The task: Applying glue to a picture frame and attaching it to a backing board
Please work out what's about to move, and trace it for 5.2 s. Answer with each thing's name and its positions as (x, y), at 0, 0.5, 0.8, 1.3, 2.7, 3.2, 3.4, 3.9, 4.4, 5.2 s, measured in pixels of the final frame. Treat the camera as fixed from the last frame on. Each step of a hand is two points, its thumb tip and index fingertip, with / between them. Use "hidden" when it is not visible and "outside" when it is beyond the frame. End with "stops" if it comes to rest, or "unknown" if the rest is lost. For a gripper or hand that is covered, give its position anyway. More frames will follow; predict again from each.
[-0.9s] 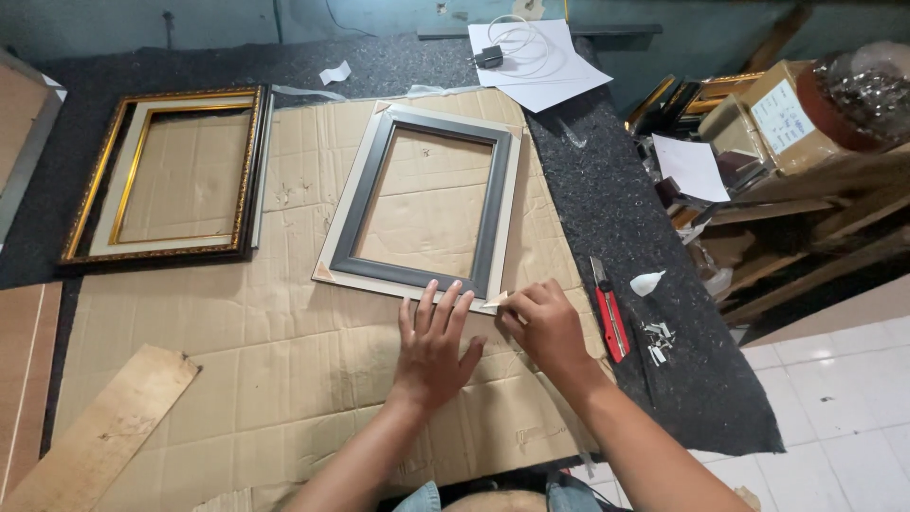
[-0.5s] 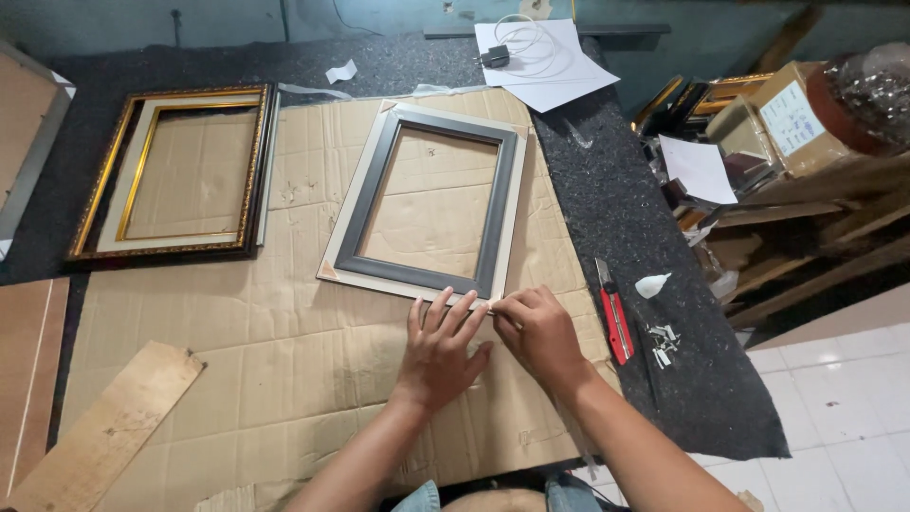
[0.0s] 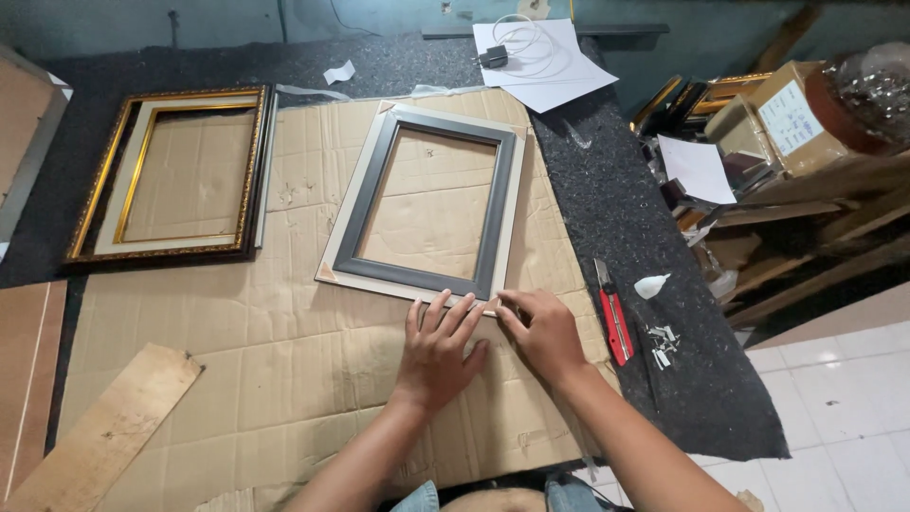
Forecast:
white conical glue cap: hidden hidden hidden (546, 335) (657, 275) (658, 278) (659, 279) (660, 282) (664, 282) (671, 283)
left hand: (484, 346)/(483, 307) (483, 343)/(483, 307) (484, 345)/(483, 306) (487, 351)/(489, 308) (660, 284)/(654, 270) (658, 289)/(656, 272) (661, 291)/(658, 274) (660, 300)/(652, 263) (549, 295)/(545, 273) (482, 352)/(479, 308)
right hand: (499, 308)/(495, 295) (497, 308)/(495, 295) (505, 301)/(502, 288) (553, 352)/(545, 322) (673, 275)/(673, 269) (663, 277)/(672, 275) (656, 273)/(668, 286) (671, 261)/(675, 280) (637, 257)/(621, 248) (493, 349)/(490, 306)

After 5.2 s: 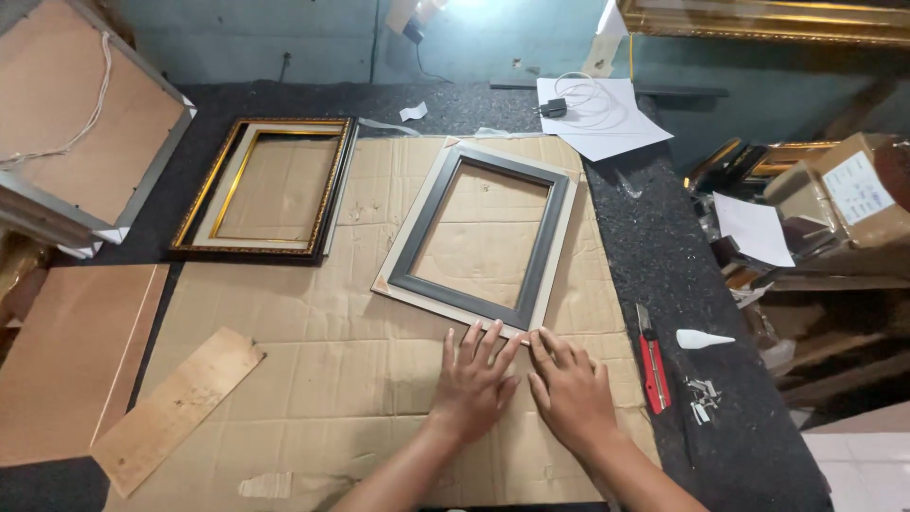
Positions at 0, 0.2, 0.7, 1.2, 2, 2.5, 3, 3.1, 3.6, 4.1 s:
gray and cream picture frame: (481, 235) (481, 235) (481, 235) (479, 236) (462, 250) (481, 273) (470, 241) (470, 226) (479, 189) (481, 189)
left hand: (519, 378)/(521, 335) (517, 378)/(517, 337) (516, 375)/(517, 335) (499, 367)/(489, 309) (492, 338)/(490, 362) (415, 354)/(404, 352) (386, 289)/(365, 264) (384, 269)/(362, 249) (410, 241)/(378, 211) (416, 245)/(381, 212)
right hand: (530, 377)/(531, 335) (530, 377)/(533, 332) (532, 366)/(534, 334) (522, 331)/(538, 354) (509, 336)/(501, 378) (616, 295)/(610, 297) (580, 283)/(579, 293) (572, 273)/(570, 283) (558, 260)/(578, 230) (560, 262)/(588, 233)

